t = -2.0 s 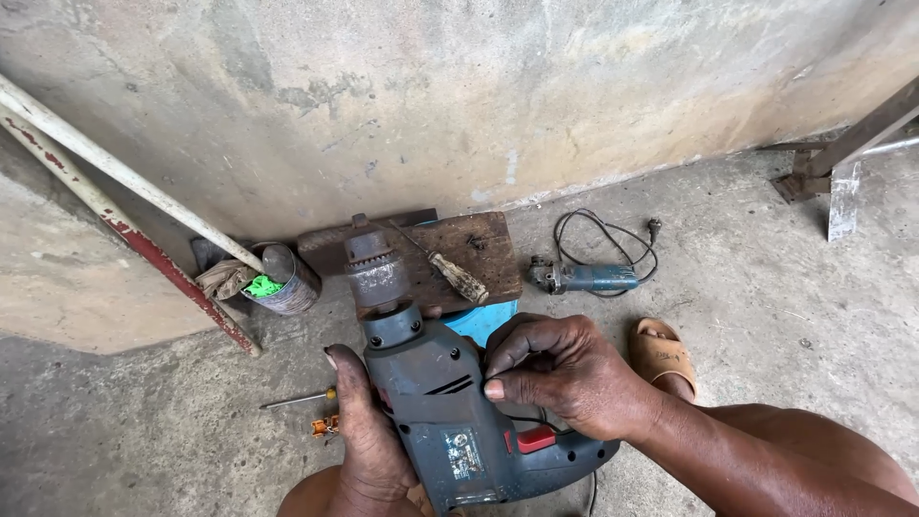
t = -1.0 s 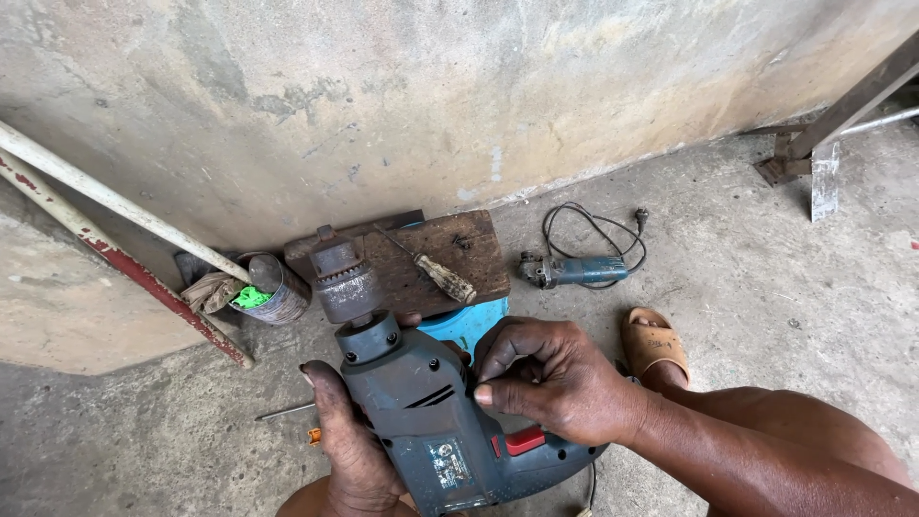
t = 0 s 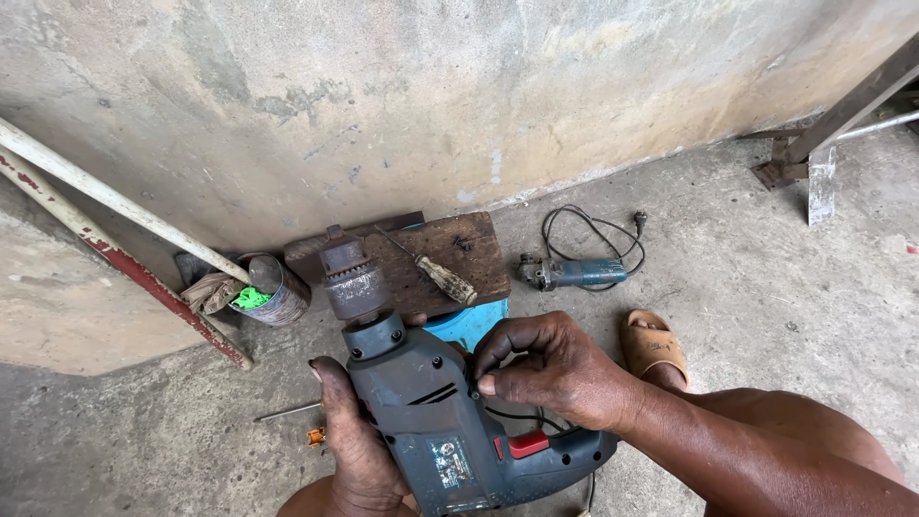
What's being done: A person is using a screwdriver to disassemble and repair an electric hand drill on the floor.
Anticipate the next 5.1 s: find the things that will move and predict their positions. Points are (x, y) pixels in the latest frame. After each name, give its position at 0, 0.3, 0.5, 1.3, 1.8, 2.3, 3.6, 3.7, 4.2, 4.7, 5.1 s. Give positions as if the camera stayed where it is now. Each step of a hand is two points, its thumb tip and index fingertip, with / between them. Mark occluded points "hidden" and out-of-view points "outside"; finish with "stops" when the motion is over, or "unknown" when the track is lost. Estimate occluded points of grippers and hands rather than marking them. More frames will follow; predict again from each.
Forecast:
blue-gray electric drill: (429, 418) (430, 418) (427, 412) (431, 415) (420, 427) (436, 426) (411, 413) (403, 418) (371, 435) (368, 437) (389, 452)
screwdriver with worn cream handle: (429, 267) (429, 267) (429, 267) (429, 267) (429, 267) (429, 267) (429, 267) (429, 267) (454, 255) (503, 232) (609, 430)
left hand: (313, 365)/(407, 321) (315, 365)/(407, 319) (315, 361)/(403, 321) (318, 367)/(407, 324) (312, 374)/(407, 324) (318, 377)/(415, 324) (297, 371)/(395, 322) (289, 378)/(370, 328) (271, 423)/(343, 343) (281, 422)/(350, 344) (285, 425)/(378, 362)
right hand: (486, 390)/(482, 382) (476, 394)/(483, 389) (474, 394)/(482, 386) (491, 403)/(487, 392) (487, 414)/(491, 407) (490, 404)/(490, 403) (496, 310)/(507, 324) (513, 276)/(515, 283) (488, 293)/(478, 246) (570, 253)/(552, 220) (685, 475)/(675, 423)

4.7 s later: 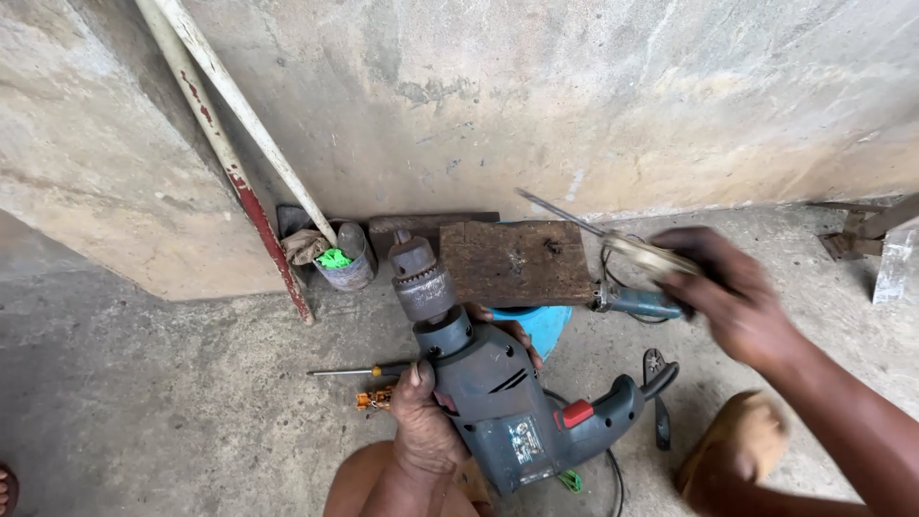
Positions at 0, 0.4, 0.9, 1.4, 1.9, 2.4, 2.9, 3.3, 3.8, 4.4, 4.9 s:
blue-gray electric drill: (497, 402) (520, 419) (536, 420) (537, 418) (536, 413) (532, 406) (530, 405) (538, 412) (540, 408) (535, 406) (531, 406)
screwdriver with worn cream handle: (620, 244) (703, 445) (696, 441) (704, 437) (702, 426) (694, 405) (687, 410) (687, 420) (705, 410) (695, 402) (691, 396)
left hand: (425, 372)/(482, 316) (436, 374)/(510, 337) (467, 378)/(527, 339) (485, 378)/(533, 338) (497, 376)/(535, 333) (487, 366)/(524, 326) (490, 374)/(522, 331) (501, 389)/(525, 333) (489, 372)/(524, 334) (481, 368)/(519, 331) (477, 368)/(518, 333)
right hand: (670, 277)/(655, 244) (757, 504)/(751, 454) (753, 504)/(731, 458) (772, 497)/(737, 464) (736, 506)/(715, 433) (761, 467)/(721, 405) (738, 471)/(714, 412) (685, 480)/(700, 410) (759, 464)/(702, 399) (772, 472)/(709, 404) (737, 411)/(726, 390)

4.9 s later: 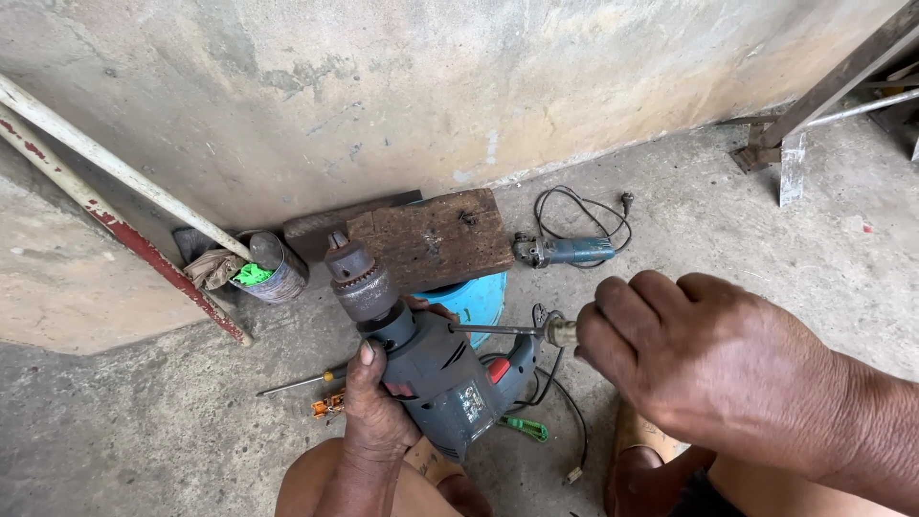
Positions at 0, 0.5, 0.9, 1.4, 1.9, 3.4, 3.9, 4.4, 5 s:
blue-gray electric drill: (441, 375) (436, 372) (438, 366) (429, 371) (435, 374) (427, 369) (431, 383) (442, 387) (439, 396)
screwdriver with worn cream handle: (563, 333) (561, 332) (556, 327) (557, 329) (576, 339) (572, 337) (587, 354) (592, 351) (600, 374)
left hand: (374, 350)/(420, 305) (373, 349)/(415, 302) (371, 342)/(410, 303) (370, 344)/(407, 301) (400, 351)/(424, 307) (382, 341)/(419, 297) (396, 358)/(420, 301) (404, 353)/(441, 305) (409, 370)/(437, 311)
right hand: (632, 336)/(618, 318) (631, 336)/(601, 312) (629, 330)/(566, 302) (611, 344)/(584, 317) (600, 388)/(587, 319) (641, 378)/(611, 330) (642, 389)/(592, 353) (665, 389)/(606, 343) (627, 392)/(600, 386)

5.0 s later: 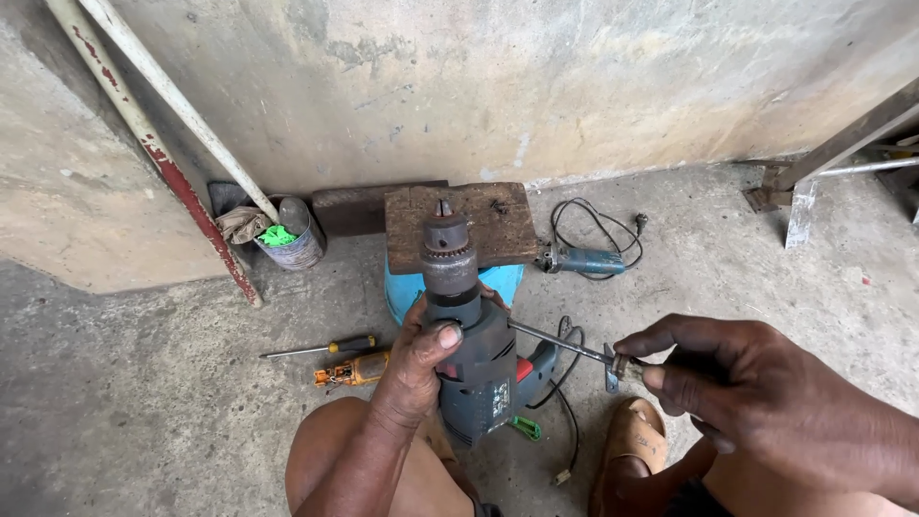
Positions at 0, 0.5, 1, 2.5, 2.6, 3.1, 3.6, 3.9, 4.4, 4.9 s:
blue-gray electric drill: (477, 366) (484, 365) (485, 368) (509, 319) (512, 313) (492, 270) (480, 311) (476, 312) (503, 312) (507, 315)
screwdriver with worn cream handle: (625, 366) (633, 350) (634, 368) (660, 300) (685, 289) (708, 204) (704, 223) (716, 228) (686, 338) (689, 338)
left hand: (454, 337)/(480, 288) (463, 325)/(486, 287) (475, 336)/(491, 299) (481, 274)/(498, 251) (486, 260)/(503, 240) (391, 222)/(439, 201) (375, 270)/(448, 231) (374, 266)/(447, 231) (415, 266)/(480, 228) (420, 265)/(489, 230)
right hand: (652, 383)/(623, 378) (706, 434)/(633, 368) (654, 378)/(630, 376) (712, 321)/(697, 298) (748, 309)/(734, 281) (734, 221)/(737, 212) (739, 246)/(764, 232) (779, 241)/(807, 233) (800, 353)/(829, 338) (778, 337)/(776, 338)

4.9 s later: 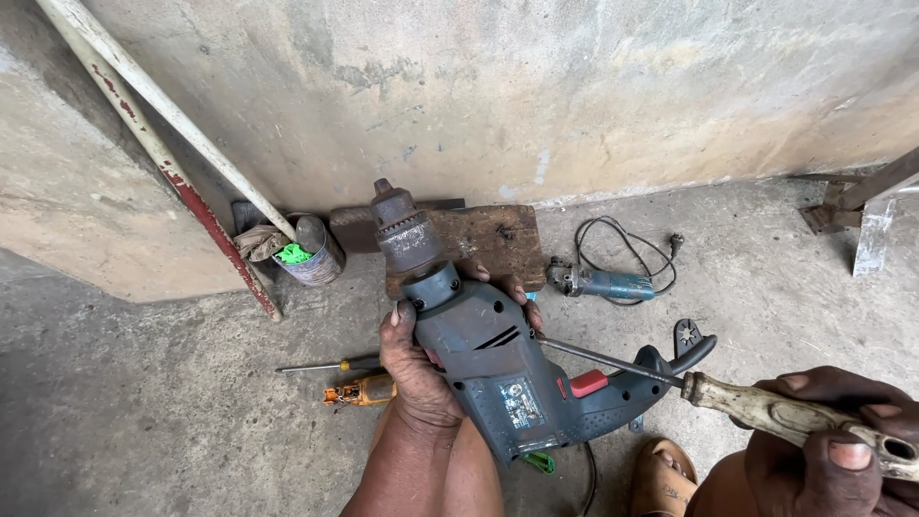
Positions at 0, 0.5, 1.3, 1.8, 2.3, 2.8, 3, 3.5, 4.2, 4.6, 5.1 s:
blue-gray electric drill: (492, 366) (499, 369) (509, 347) (499, 345) (495, 343) (499, 345) (496, 338) (488, 331) (483, 333) (490, 339) (507, 352)
screwdriver with worn cream handle: (707, 391) (697, 389) (657, 342) (671, 328) (661, 327) (668, 323) (665, 318) (652, 323) (672, 318) (644, 337) (680, 354)
left hand: (404, 309)/(478, 274) (416, 315)/(485, 278) (436, 294)/(486, 260) (419, 290)/(476, 260) (413, 288)/(472, 264) (419, 287)/(480, 269) (413, 283)/(466, 261) (401, 279)/(462, 253) (392, 282)/(453, 251) (403, 286)/(462, 259) (434, 293)/(495, 268)
right hand: (809, 401)/(807, 401) (796, 413)/(860, 403) (670, 424)/(736, 288) (741, 351)/(799, 272) (706, 365)/(765, 275) (668, 354)/(799, 267) (685, 396)/(783, 292) (665, 368)/(742, 285) (699, 381)/(767, 271) (639, 363)/(717, 327) (749, 401)/(782, 362)

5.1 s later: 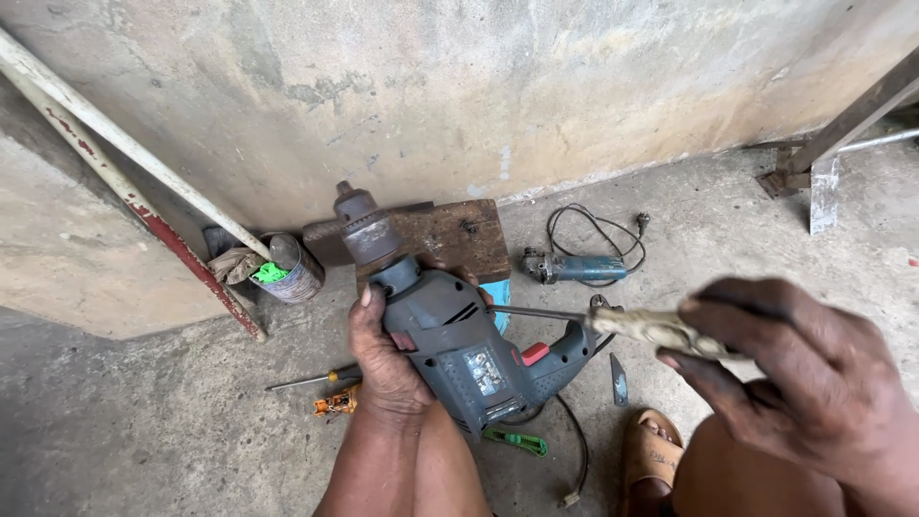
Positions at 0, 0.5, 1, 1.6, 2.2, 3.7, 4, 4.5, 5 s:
blue-gray electric drill: (451, 339) (520, 402) (562, 463) (597, 472) (604, 479) (544, 511) (563, 505) (563, 504) (561, 491)
screwdriver with worn cream handle: (610, 320) (680, 438) (708, 516) outside (730, 516) outside outside outside outside
left hand: (373, 292)/(431, 262) (492, 340)/(526, 329) (556, 421)/(573, 379) (615, 451)/(625, 414) (613, 462)/(630, 406) (529, 487)/(559, 433) (567, 480)/(590, 425) (556, 480)/(586, 428) (552, 462)/(580, 417)
right hand: (676, 355)/(694, 314) (724, 504)/(736, 449) outside/(730, 509) outside outside outside outside outside outside

